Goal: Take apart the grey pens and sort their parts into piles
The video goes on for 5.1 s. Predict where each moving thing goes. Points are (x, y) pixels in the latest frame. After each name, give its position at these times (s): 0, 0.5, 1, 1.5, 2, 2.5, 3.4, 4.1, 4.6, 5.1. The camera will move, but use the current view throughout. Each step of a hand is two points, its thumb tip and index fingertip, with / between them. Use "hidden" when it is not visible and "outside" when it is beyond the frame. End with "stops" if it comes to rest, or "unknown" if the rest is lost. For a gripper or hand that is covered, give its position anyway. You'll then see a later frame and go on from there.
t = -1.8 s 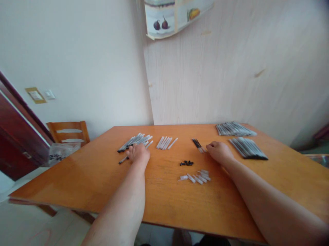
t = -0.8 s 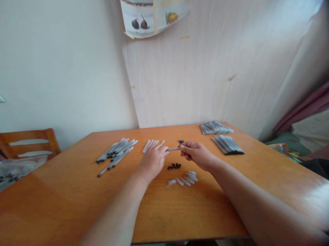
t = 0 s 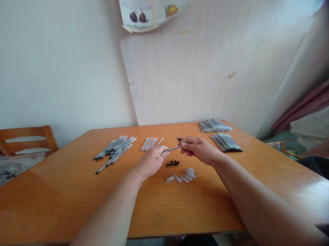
grey pen barrel: (171, 150) (158, 147) (159, 147) (156, 145) (151, 143) (156, 143) stops
clear pen cap: (181, 146) (191, 140) (188, 165) (189, 168) stops
black pen tip: hidden hidden hidden hidden (154, 156) (166, 154) stops
left hand: (170, 153)/(171, 156) (157, 148)/(156, 156) (160, 150)/(158, 157) (158, 148)/(159, 151) (154, 146)/(155, 144) (160, 145)/(159, 143) stops
right hand: (181, 144)/(182, 149) (192, 137)/(192, 139) (190, 162)/(193, 163) (192, 166)/(195, 168) (185, 158)/(189, 160) (169, 157)/(172, 162) (170, 155)/(171, 156) (171, 155)/(171, 159) stops

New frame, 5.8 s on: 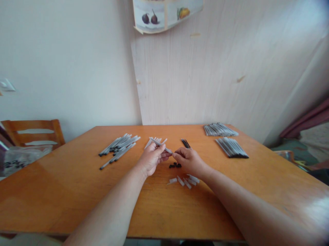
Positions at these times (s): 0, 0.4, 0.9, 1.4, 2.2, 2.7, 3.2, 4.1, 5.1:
grey pen barrel: (161, 146) (160, 146) (156, 146) (155, 147) (156, 147) (157, 146) (146, 145) (143, 142) (144, 141)
black pen tip: (173, 154) (175, 155) (174, 154) (178, 157) (180, 163) (180, 163) (180, 163) hidden hidden
black ink refill: hidden hidden hidden (169, 151) (170, 153) (171, 152) (183, 141) (189, 146) (188, 146)
left hand: (167, 145)/(164, 146) (165, 144)/(163, 146) (160, 144)/(160, 146) (157, 144)/(158, 146) (158, 145)/(159, 146) (161, 144)/(161, 145) (148, 140)/(147, 143) (152, 145)/(148, 144) (142, 150)/(144, 151)
right hand: (173, 156)/(175, 159) (175, 157)/(176, 158) (176, 157)/(176, 158) (180, 159)/(180, 160) (180, 153)/(182, 159) (178, 155)/(179, 159) (192, 146)/(194, 150) (196, 150)/(197, 154) (196, 149)/(197, 153)

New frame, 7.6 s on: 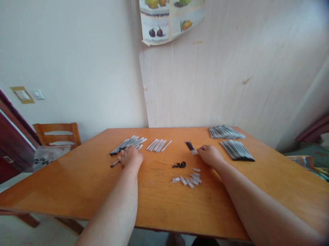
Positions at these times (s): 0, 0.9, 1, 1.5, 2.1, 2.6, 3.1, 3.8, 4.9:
grey pen barrel: hidden (161, 145) (168, 147) (177, 152) (177, 153) (178, 157) (169, 154) (167, 152) (166, 146)
clear pen cap: hidden (167, 142) (174, 145) (185, 151) (187, 151) (187, 154) (194, 151) (196, 170) hidden
left hand: (136, 152)/(136, 151) (159, 148)/(160, 146) (165, 150)/(166, 149) (174, 154)/(175, 153) (177, 156)/(177, 157) (177, 158)/(176, 163) (171, 153)/(171, 157) (170, 152)/(169, 155) (169, 146)/(168, 144)
right hand: (199, 151)/(201, 155) (191, 146)/(190, 151) (187, 148)/(185, 148) (185, 150)/(187, 156) (186, 150)/(188, 157) (185, 154)/(187, 160) (195, 154)/(194, 154) (198, 168)/(198, 170) (176, 159)/(178, 165)

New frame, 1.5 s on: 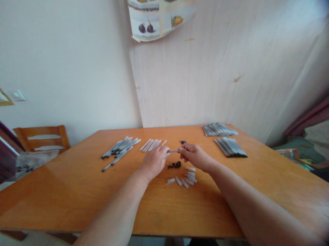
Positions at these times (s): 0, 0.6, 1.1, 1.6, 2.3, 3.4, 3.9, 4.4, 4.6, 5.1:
grey pen barrel: (171, 152) (172, 153) (173, 157) (163, 154) (162, 152) (160, 147) stops
clear pen cap: (180, 150) (181, 151) (182, 154) (188, 150) (191, 170) hidden hidden hidden hidden hidden
left hand: (169, 154)/(170, 153) (171, 156)/(172, 157) (172, 159)/(171, 163) (165, 153)/(165, 158) (164, 153)/(164, 156) (163, 146)/(162, 144) (165, 147)/(163, 147) stops
right hand: (179, 149)/(182, 156) (181, 150)/(183, 157) (180, 154)/(182, 159) (190, 153)/(188, 154) (193, 167)/(193, 169) (170, 160)/(172, 166) (172, 158)/(174, 162) stops

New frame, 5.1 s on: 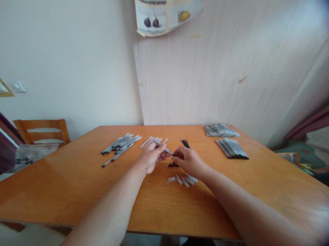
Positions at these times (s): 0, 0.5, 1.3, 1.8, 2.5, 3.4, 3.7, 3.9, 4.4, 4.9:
grey pen barrel: (161, 146) (162, 146) (161, 146) (161, 146) (157, 145) (158, 146) (157, 145) (148, 143) (146, 145) (148, 142)
black pen tip: (172, 155) (172, 155) (172, 154) (172, 154) (175, 158) (174, 162) hidden hidden hidden hidden
black ink refill: hidden hidden hidden hidden (169, 151) (171, 154) (171, 152) (169, 147) (190, 142) (188, 145)
left hand: (167, 145)/(165, 146) (166, 145)/(164, 147) (166, 145)/(164, 146) (166, 144)/(164, 147) (160, 142)/(160, 144) (163, 144)/(163, 146) (161, 143)/(161, 144) (150, 139)/(151, 142) (152, 142)/(150, 144) (155, 146)/(153, 145)
right hand: (173, 158)/(175, 159) (173, 158)/(174, 158) (173, 157)/(174, 160) (175, 157)/(175, 160) (178, 161)/(177, 161) (176, 156)/(176, 158) (178, 155)/(178, 158) (183, 152)/(183, 156) (197, 148)/(198, 151) (196, 151)/(197, 154)

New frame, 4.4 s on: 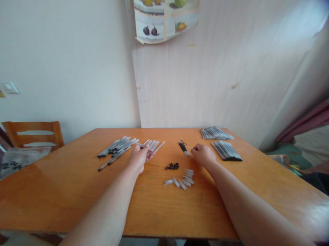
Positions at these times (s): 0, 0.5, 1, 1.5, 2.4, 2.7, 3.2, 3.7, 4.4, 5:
grey pen barrel: (144, 148) (145, 145) (143, 141) (144, 144) stops
left hand: (149, 145)/(148, 147) (153, 148)/(150, 148) (146, 150)/(143, 149) (140, 151)/(142, 150) (144, 152)/(143, 150) (143, 152)/(143, 149) (141, 151)/(141, 148) (127, 151)/(126, 149) (124, 154)/(123, 152) (125, 154)/(123, 153)

